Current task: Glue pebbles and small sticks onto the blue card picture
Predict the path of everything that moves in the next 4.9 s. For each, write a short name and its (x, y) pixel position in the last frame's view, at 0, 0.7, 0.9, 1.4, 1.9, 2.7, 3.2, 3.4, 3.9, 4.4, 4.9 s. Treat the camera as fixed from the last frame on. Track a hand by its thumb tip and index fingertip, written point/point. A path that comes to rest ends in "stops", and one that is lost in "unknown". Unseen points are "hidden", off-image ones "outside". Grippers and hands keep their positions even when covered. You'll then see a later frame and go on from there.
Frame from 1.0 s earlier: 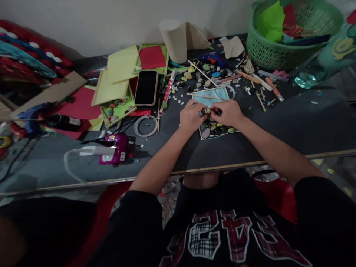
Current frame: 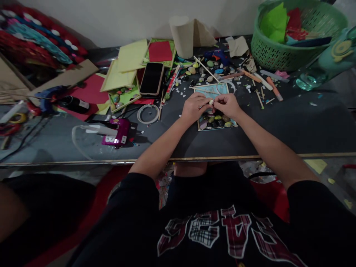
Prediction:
small cream pebble: (211, 102) (212, 104) (212, 104) (212, 104) (212, 103) (208, 97) (209, 99) (210, 100) (210, 100) (210, 101) (204, 105)
left hand: (213, 105)/(213, 100) (213, 107)/(214, 105) (213, 107)/(213, 105) (214, 107)/(213, 104) (214, 106)/(214, 103) (212, 101)/(209, 96) (211, 102)/(208, 96) (210, 103)/(209, 97) (212, 100)/(211, 96) (211, 104)/(212, 98) (205, 109)/(206, 104)
right hand: (210, 105)/(212, 107) (208, 106)/(214, 111) (209, 106)/(213, 111) (208, 107)/(213, 111) (209, 104)/(214, 111) (212, 98)/(210, 98) (213, 102)/(211, 102) (213, 102)/(212, 103) (212, 103)/(213, 104) (232, 80)/(229, 81) (232, 84)/(230, 79)

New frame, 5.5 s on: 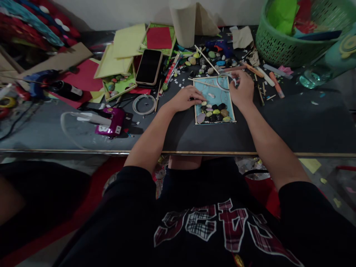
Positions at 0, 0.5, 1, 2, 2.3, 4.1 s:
left hand: (202, 103)/(206, 101) (204, 102)/(208, 102) (206, 104)/(207, 103) (207, 105)/(208, 103) (209, 95)/(210, 88) (203, 92)/(209, 88)
right hand: (228, 79)/(228, 75) (224, 78)/(226, 78) (224, 81)/(224, 82) (224, 90)/(218, 88) (219, 89)/(215, 85) unknown

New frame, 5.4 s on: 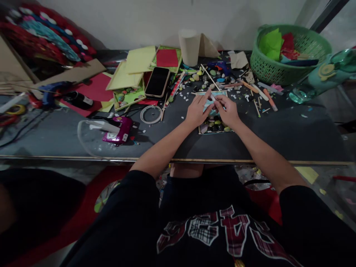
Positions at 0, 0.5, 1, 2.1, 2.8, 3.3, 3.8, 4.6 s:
thin white tape roll: (216, 99) (215, 93) (224, 86) (224, 100) (228, 96) (231, 94) stops
left hand: (213, 105)/(212, 91) (212, 107)/(217, 101) (210, 106)/(219, 99) (213, 105)/(213, 106) (204, 98)/(208, 99) (207, 99)/(207, 89) (212, 113)/(212, 114) (211, 109)/(212, 112)
right hand: (214, 101)/(212, 101) (216, 99)/(215, 99) (218, 97)/(216, 97) (214, 105)/(213, 106) (219, 99)/(222, 92) (219, 99)/(218, 99) (222, 96)/(224, 87) (220, 103)/(215, 101)

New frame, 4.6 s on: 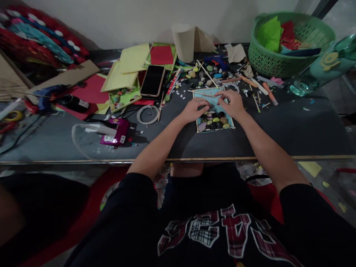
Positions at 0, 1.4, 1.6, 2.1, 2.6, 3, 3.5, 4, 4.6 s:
pale grey-green pebble: hidden hidden hidden hidden (193, 53) (211, 102) (212, 101) (211, 98) (211, 98)
left hand: (209, 106)/(210, 109) (211, 107)/(216, 109) (212, 110)/(216, 107) (207, 106)/(208, 105) (201, 98)/(204, 97) (211, 107)/(211, 91) (210, 105)/(213, 97) (207, 100)/(208, 95) (211, 106)/(213, 96)
right hand: (218, 99)/(213, 98) (204, 75)/(200, 68) (203, 72)/(194, 62) (187, 79)/(187, 71) (191, 63)/(192, 55) (209, 100)/(213, 85) (209, 100)/(212, 89) (209, 102)/(213, 80) (207, 99)/(212, 83)

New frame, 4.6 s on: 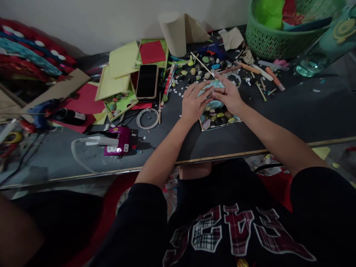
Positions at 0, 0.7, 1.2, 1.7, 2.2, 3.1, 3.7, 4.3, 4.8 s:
left hand: (213, 100)/(213, 89) (208, 96)/(206, 92) (211, 100)/(208, 97) (212, 102)/(210, 100) (207, 99)/(206, 96) (208, 94)/(211, 87) (206, 93)/(211, 93) (209, 95)/(213, 95) (210, 95)/(214, 95)
right hand: (209, 93)/(211, 75) (210, 92)/(212, 77) (209, 95)/(212, 80) (208, 99)/(209, 83) (208, 96)/(209, 82) (210, 95)/(223, 60) (206, 102)/(208, 70) (206, 102)/(208, 75) (208, 100)/(209, 79)

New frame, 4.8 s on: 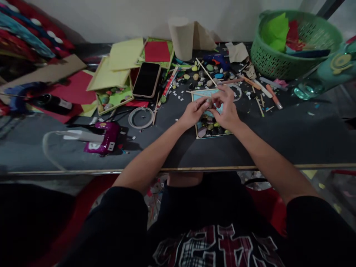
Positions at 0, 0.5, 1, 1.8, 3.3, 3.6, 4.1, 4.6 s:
right hand: (207, 111)/(210, 91) (208, 109)/(207, 91) (206, 109)/(205, 94) (208, 111)/(206, 96) stops

